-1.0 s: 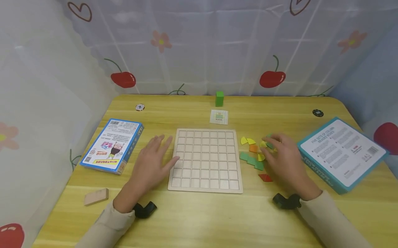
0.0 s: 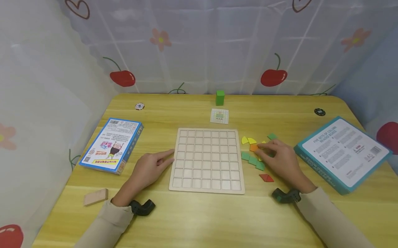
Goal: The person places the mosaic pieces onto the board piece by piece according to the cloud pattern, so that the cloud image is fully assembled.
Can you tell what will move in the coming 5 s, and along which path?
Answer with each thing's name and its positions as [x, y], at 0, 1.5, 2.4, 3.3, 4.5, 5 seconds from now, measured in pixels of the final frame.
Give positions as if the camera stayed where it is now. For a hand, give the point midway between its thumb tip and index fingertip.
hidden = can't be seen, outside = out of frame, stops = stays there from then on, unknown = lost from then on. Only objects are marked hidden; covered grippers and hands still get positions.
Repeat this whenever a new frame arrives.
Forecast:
orange square tile: [253, 147] [251, 143] [217, 140] [208, 141] stops
right hand: [258, 150] [255, 145] [221, 142] [211, 142] [220, 147] [256, 153]

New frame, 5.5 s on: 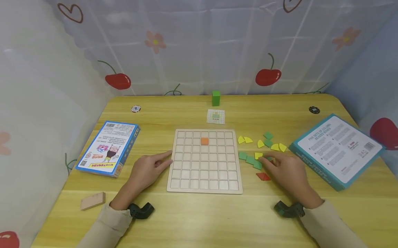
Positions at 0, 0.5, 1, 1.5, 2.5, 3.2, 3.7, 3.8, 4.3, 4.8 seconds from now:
yellow quarter-circle tile: [258, 155] [257, 154] [252, 149] [253, 147] [218, 141] [212, 141] stops
right hand: [263, 159] [259, 156] [255, 149] [253, 149] [218, 143] [212, 141] [213, 142] [213, 142] [224, 137] [256, 138]

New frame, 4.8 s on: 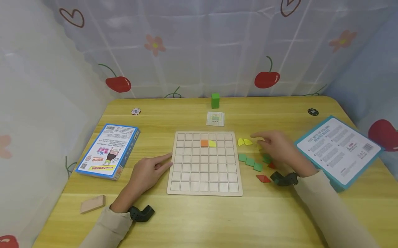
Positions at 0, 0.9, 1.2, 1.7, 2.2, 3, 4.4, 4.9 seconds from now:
yellow quarter-circle tile: [257, 146] [254, 147] [252, 149] [252, 150] [248, 149] [226, 150] [220, 151] [221, 152]
right hand: [255, 140] [256, 149] [254, 151] [253, 152] [249, 152] [228, 153] [223, 152] [247, 147]

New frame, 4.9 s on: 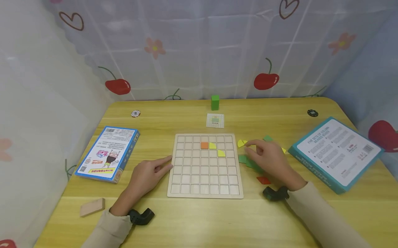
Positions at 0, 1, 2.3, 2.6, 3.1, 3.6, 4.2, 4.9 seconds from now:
yellow quarter-circle tile: [284, 150] [281, 151] [275, 160] [263, 160] [229, 164] [221, 162] stops
right hand: [247, 149] [283, 154] [275, 160] [262, 161] [229, 165] [221, 164] [223, 163] [232, 162]

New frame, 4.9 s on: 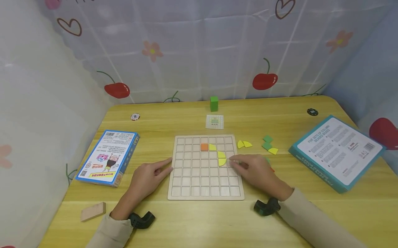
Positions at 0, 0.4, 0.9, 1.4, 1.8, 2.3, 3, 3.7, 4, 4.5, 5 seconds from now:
yellow quarter-circle tile: [273, 151] [273, 150] [272, 150] [272, 151] [269, 157] [266, 155] [218, 146] [196, 148] stops
right hand: [232, 163] [256, 153] [277, 151] [274, 152] [272, 157] [268, 155] [222, 146] [199, 146] [198, 147] [199, 147] [205, 146]

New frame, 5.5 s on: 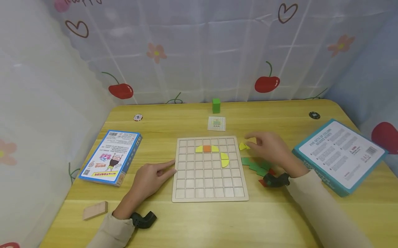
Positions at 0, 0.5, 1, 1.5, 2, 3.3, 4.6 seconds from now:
yellow quarter-circle tile: [248, 146] [249, 145] [251, 146] [251, 146] [250, 146] [197, 157] [190, 157]
right hand: [246, 143] [251, 147] [254, 145] [253, 147] [254, 148] [201, 158] [203, 154]

